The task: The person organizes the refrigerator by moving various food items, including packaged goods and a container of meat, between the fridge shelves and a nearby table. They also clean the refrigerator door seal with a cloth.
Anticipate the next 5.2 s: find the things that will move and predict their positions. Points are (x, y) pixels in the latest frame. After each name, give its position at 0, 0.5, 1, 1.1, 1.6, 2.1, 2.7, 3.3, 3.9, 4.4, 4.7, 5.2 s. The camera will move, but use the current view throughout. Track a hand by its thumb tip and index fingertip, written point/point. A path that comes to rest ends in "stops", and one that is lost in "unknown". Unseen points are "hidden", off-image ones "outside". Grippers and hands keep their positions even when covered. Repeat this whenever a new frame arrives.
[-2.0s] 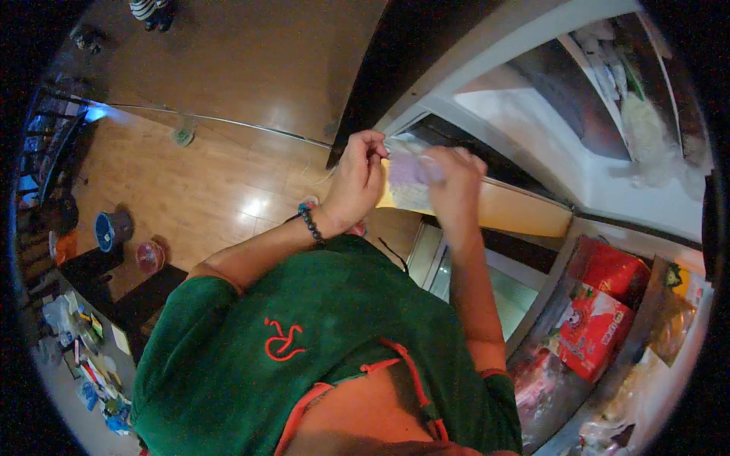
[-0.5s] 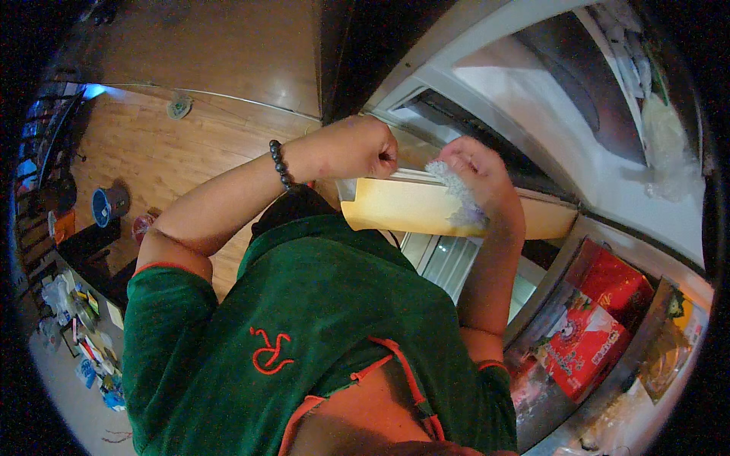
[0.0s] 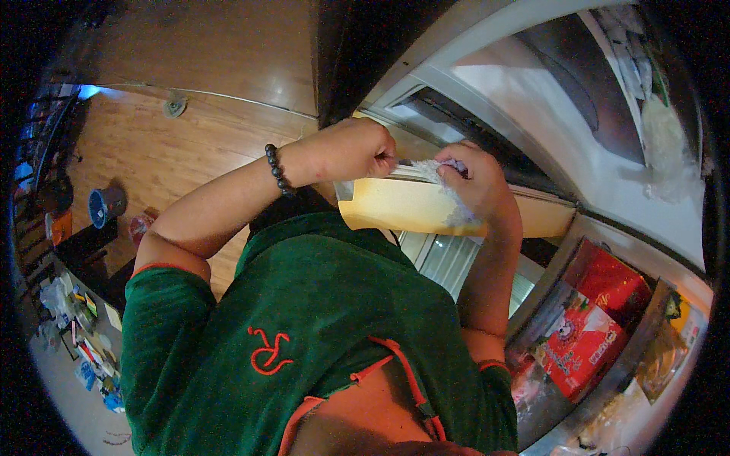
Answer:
purple and white cloth: (449, 180) (415, 159) (432, 158) (461, 164) (455, 159) (417, 200) (428, 235) (459, 229) hidden hidden hidden (450, 246)
yellow-edged refrigerator door: (459, 209) (455, 207) (456, 204) (457, 205) (462, 225) (453, 235) (453, 266) (456, 270) (468, 272) (468, 278) (462, 274) (462, 275)
left hand: (385, 167)/(378, 164) (384, 161)/(377, 159) (393, 158)/(388, 155) (393, 159)/(391, 155) (449, 172)/(461, 157) (411, 197)/(411, 201) (423, 246)/(432, 236) (455, 238)/(458, 229) (538, 223)/(525, 206) (563, 216)/(555, 203) (542, 221)/(539, 209) (447, 260)/(446, 246)
right hand: (443, 173)/(440, 163) (416, 167)/(416, 158) (438, 168)/(437, 161) (454, 172)/(453, 165) (461, 174)/(465, 164) (493, 210)/(497, 207) (493, 240)/(496, 238) (492, 245)/(494, 244) (501, 258)/(505, 253) stops

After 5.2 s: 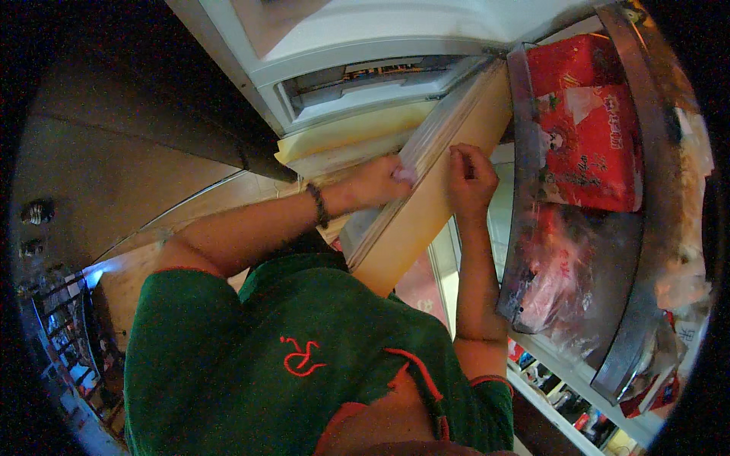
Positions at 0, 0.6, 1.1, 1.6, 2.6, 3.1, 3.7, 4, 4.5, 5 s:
purple and white cloth: (404, 176) (396, 137) (404, 132) (405, 170) hidden hidden hidden (425, 141) hidden hidden
left hand: (408, 188)/(403, 178) (350, 97)/(380, 118) (405, 118)/(417, 125) (410, 180)/(415, 171) (478, 90)/(468, 87) (500, 61)/(483, 63) (473, 99)/(451, 97) (433, 145)/(425, 144) (488, 82)/(491, 80) (494, 79)/(492, 76)

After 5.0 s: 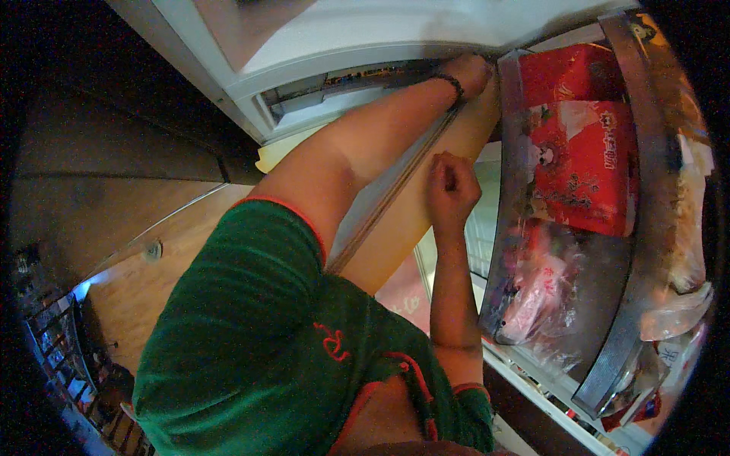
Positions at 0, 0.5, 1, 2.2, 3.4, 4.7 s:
purple and white cloth: hidden hidden (431, 158) (421, 136) (238, 225) (471, 97)
yellow-edged refrigerator door: (416, 199) (421, 203) (420, 207) (407, 203) (365, 131) (381, 56)
left hand: (480, 83)/(478, 79) (479, 89)/(474, 84) (429, 162)/(434, 157) (421, 144)/(410, 142) (237, 204)/(252, 185) outside
right hand: (438, 162)/(439, 159) (444, 163)/(445, 160) (448, 167)/(447, 164) (439, 152)/(440, 150) (378, 127)/(382, 127) (480, 65)/(474, 64)

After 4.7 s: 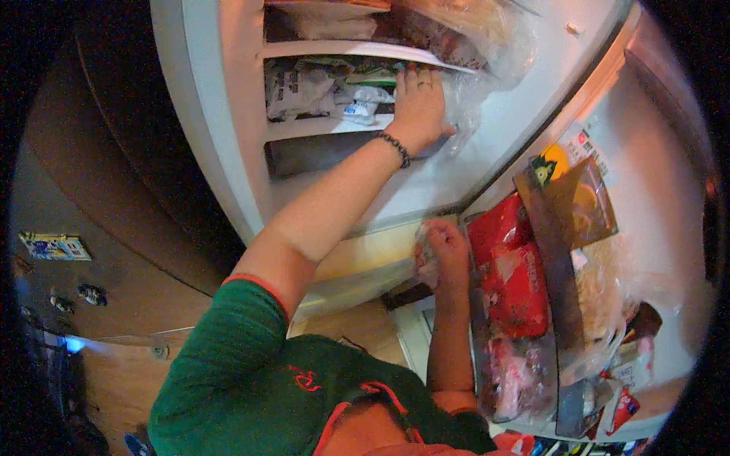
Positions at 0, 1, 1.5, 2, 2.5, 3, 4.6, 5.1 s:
purple and white cloth: (427, 255) (416, 192) (414, 191) (452, 92) (484, 100) (510, 109) (372, 160) (391, 170)
cabbage in a clear plastic bag: (454, 108) (440, 131) (436, 100) (499, 25) (531, 9) outside hidden hidden
left hand: (447, 117)/(439, 74) (444, 88)/(448, 86) (436, 6)/(443, 1) outside (539, 32)/outside outside (367, 175)/(369, 142) (346, 62)/(346, 48)
right hand: (429, 228)/(425, 227) (452, 168)/(441, 147) (440, 167)/(443, 115) (458, 42)/(532, 44) (499, 29)/(554, 26) (506, 93)/(549, 102) (368, 151)/(371, 141) (396, 72)/(394, 83)

